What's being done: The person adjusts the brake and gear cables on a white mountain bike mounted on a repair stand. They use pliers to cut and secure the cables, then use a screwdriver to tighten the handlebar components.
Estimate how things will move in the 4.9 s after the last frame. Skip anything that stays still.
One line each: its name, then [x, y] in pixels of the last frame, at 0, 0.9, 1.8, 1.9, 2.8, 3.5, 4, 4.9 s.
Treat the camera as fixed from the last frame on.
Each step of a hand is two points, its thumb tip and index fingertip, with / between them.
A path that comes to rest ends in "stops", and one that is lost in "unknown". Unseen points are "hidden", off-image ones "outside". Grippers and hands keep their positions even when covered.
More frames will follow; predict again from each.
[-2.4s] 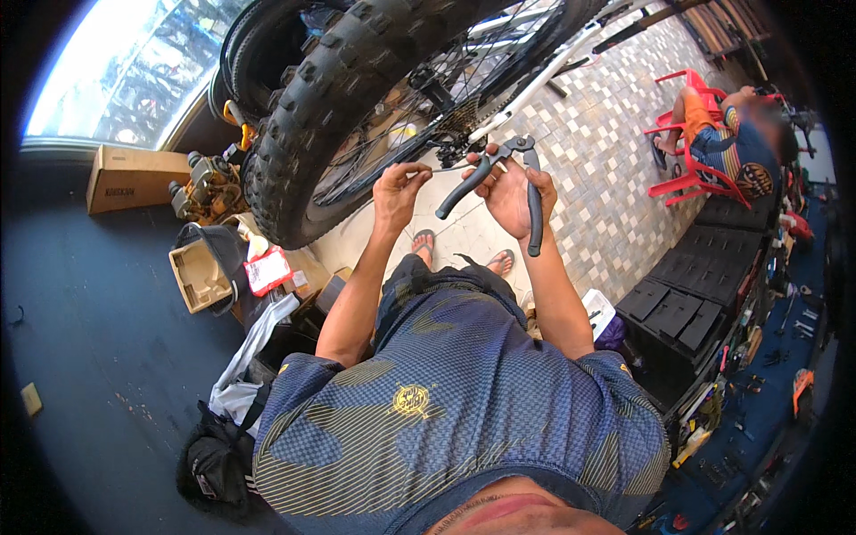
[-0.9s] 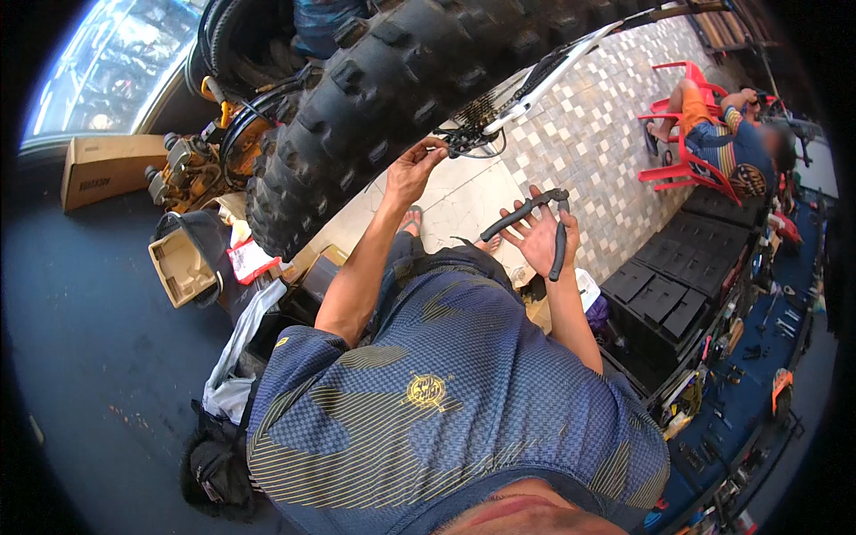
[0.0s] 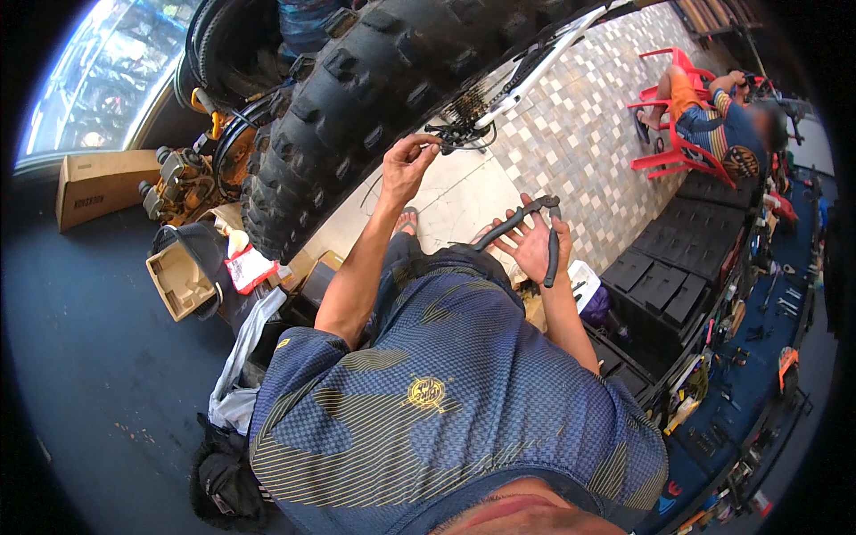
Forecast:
black-handled cable cutters: [535, 223] [535, 228] [515, 234] [495, 227] [459, 224] [441, 206] [442, 207] [500, 259]
black gear cable housing: [475, 148] [473, 149] [473, 154] [471, 165] [470, 176] [464, 170] stops
left hand: [439, 149]/[437, 142] [437, 150]/[434, 146] [438, 157]/[434, 154] [432, 171]/[427, 166] [432, 205]/[429, 199] [422, 193]/[419, 187] [423, 194]/[422, 193] [350, 228]/[347, 219]
right hand: [557, 221]/[524, 197] [559, 225]/[523, 205] [512, 245]/[504, 208] [486, 252]/[490, 203] [455, 247]/[441, 191] [443, 233]/[432, 188] [445, 227]/[449, 209] [496, 276]/[504, 277]

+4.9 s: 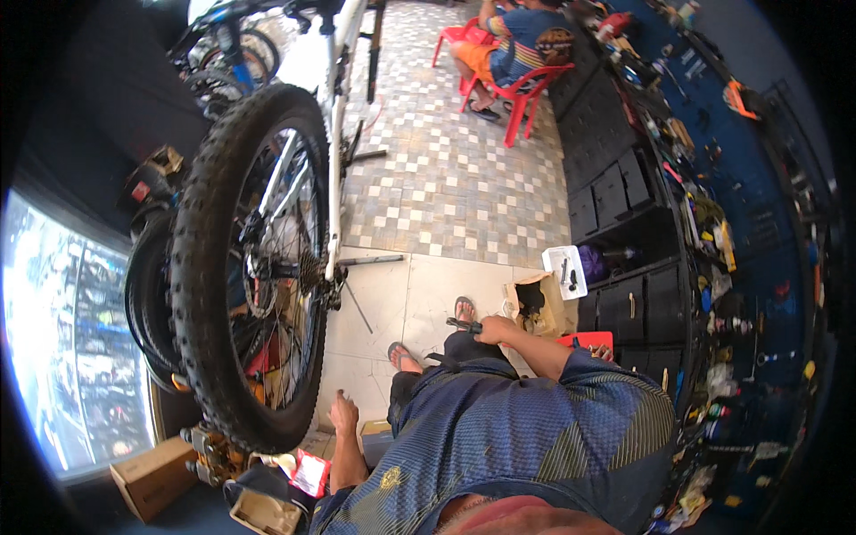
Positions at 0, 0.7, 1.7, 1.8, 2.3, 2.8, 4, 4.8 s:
black-handled cable cutters: [467, 325] [611, 305] hidden hidden hidden hidden hidden hidden
black gear cable housing: [358, 308] [358, 308] [358, 308] [358, 308] [358, 308] [355, 292] [385, 260] [382, 261]
left hand: [351, 398]/[344, 394] [461, 306]/[454, 306] [542, 279]/[533, 266] [525, 279]/[515, 269] [355, 335]/[328, 321] [367, 308]/[369, 290] [376, 265]/[373, 260] [361, 262]/[358, 270]
right hand: [475, 339]/[485, 332] [604, 314]/[614, 313] [557, 290]/[557, 271] [531, 289]/[531, 275] [431, 334]/[430, 330] [440, 324]/[439, 321] [410, 263]/[406, 258] [411, 265]/[407, 262]

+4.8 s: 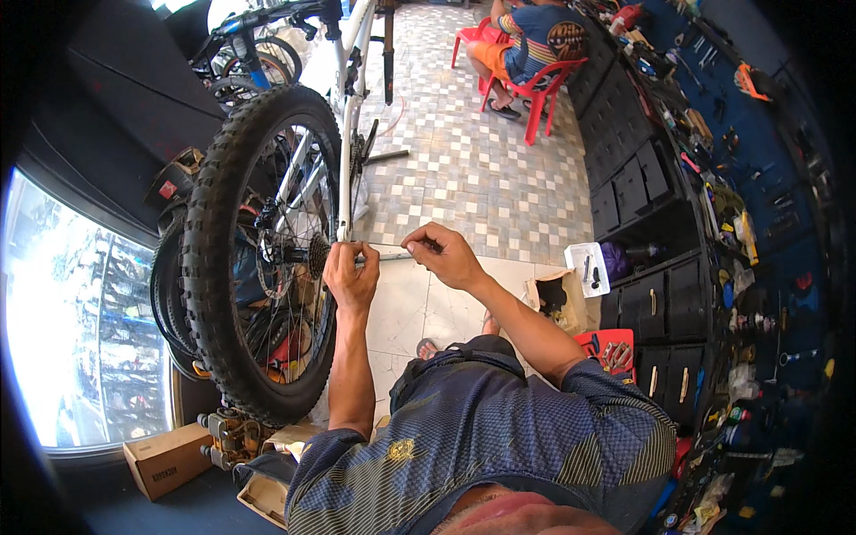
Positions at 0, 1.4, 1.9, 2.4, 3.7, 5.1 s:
black gear cable housing: [384, 245] [365, 249] [385, 246] [424, 235] hidden [364, 290]
left hand: [364, 246]/[360, 252] [374, 255]/[372, 248] [396, 256]/[392, 251] [422, 270]/[417, 242] [599, 260]/[592, 274] [378, 329]/[367, 321]
right hand: [410, 247]/[407, 246] [388, 249]/[388, 245] [408, 249]/[409, 247] [450, 260]/[443, 251] [698, 296]/[694, 301] [479, 283]/[470, 246]

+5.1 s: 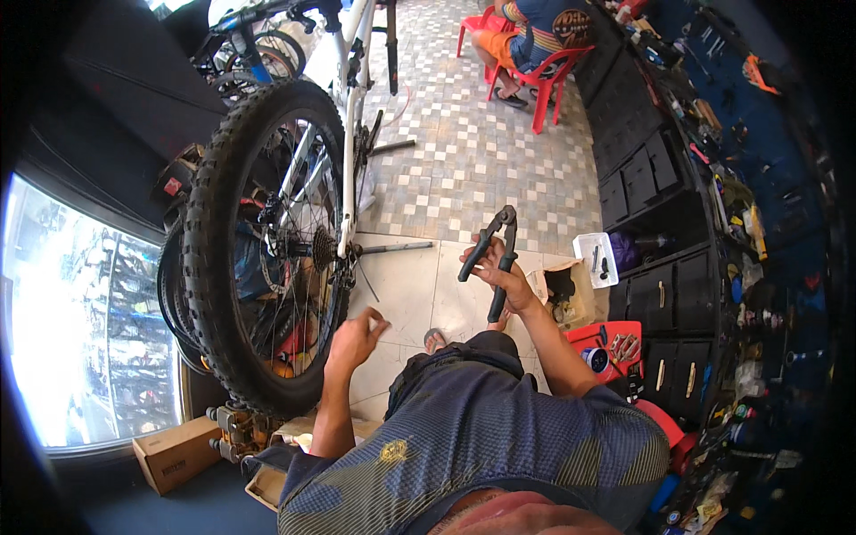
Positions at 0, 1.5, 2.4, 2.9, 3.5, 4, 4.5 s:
black-handled cable cutters: [496, 245] [379, 248] stops
black gear cable housing: [369, 282] [352, 244] stops
left hand: [384, 321]/[373, 313] [366, 257]/[371, 243] [372, 249]/[376, 244] [369, 251]/[373, 247] [372, 255]/[375, 246] [368, 260]/[370, 240] [371, 252]/[376, 246]
right hand: [484, 275]/[476, 237] [400, 278]/[403, 228] [400, 274]/[411, 245] [399, 275]/[410, 245] [404, 278]/[411, 244] [396, 283]/[407, 244] [398, 281]/[412, 251]

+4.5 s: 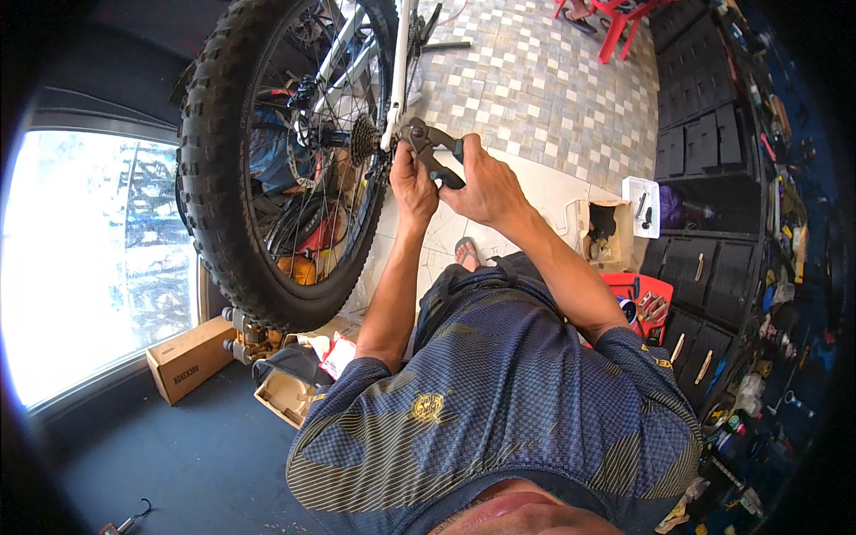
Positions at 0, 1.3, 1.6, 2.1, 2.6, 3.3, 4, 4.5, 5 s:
black-handled cable cutters: [432, 146] [527, 172] [670, 196] [751, 327] hidden hidden hidden hidden hidden
black gear cable housing: [400, 138] hidden hidden hidden hidden hidden [422, 187] [423, 142] [426, 142]
left hand: [420, 148]/[427, 142] [439, 163]/[444, 161] [456, 174]/[459, 172] [654, 253]/[650, 244] [640, 225]/[645, 222] [530, 192]/[533, 170] [417, 193]/[422, 166] [441, 160]/[440, 154] [446, 160]/[445, 154]
right hand: [448, 186]/[469, 155] [492, 192]/[520, 164] [646, 194]/[664, 191] [741, 331]/[747, 344] [732, 352]/[740, 363] [536, 214]/[539, 192] [466, 175]/[461, 163] [463, 161]/[463, 154] [465, 155]/[470, 150]

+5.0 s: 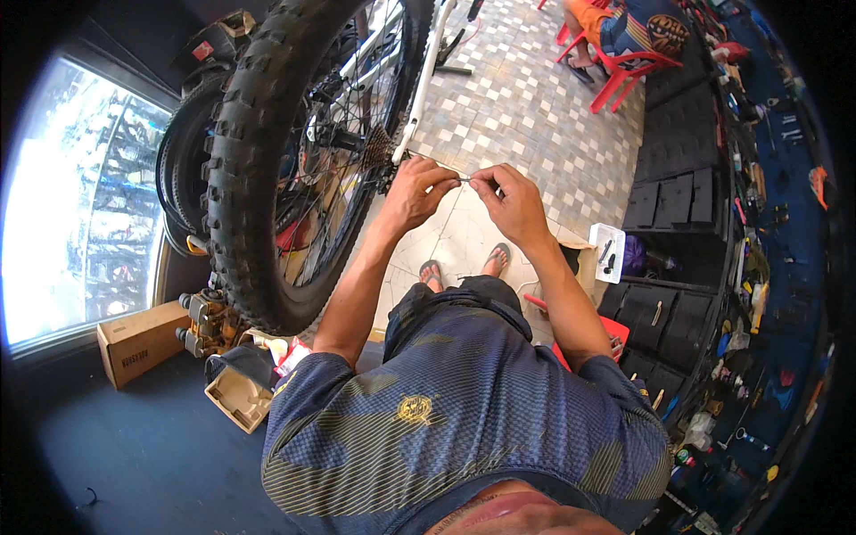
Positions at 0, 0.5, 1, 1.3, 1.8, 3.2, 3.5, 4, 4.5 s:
black gear cable housing: [436, 163] [433, 164] [437, 165] [421, 199] hidden hidden hidden hidden hidden
coiled silver inner cable: hidden hidden hidden hidden hidden hidden [582, 377] [626, 403] [658, 397]
left hand: [452, 184]/[452, 178] [455, 192]/[456, 189] [454, 193]/[459, 183] [403, 224]/[390, 192] [398, 197]/[417, 212] [560, 332]/[551, 335] [568, 331]/[556, 333] [579, 330]/[570, 332] [532, 315]/[522, 317]
right hand: [476, 183]/[480, 179] [469, 186]/[474, 185] [466, 193]/[471, 188] [496, 206]/[499, 205] [490, 269]/[492, 269] [551, 366]/[557, 366] [576, 378]/[577, 382] [621, 412]/[623, 413] [653, 412]/[654, 414]

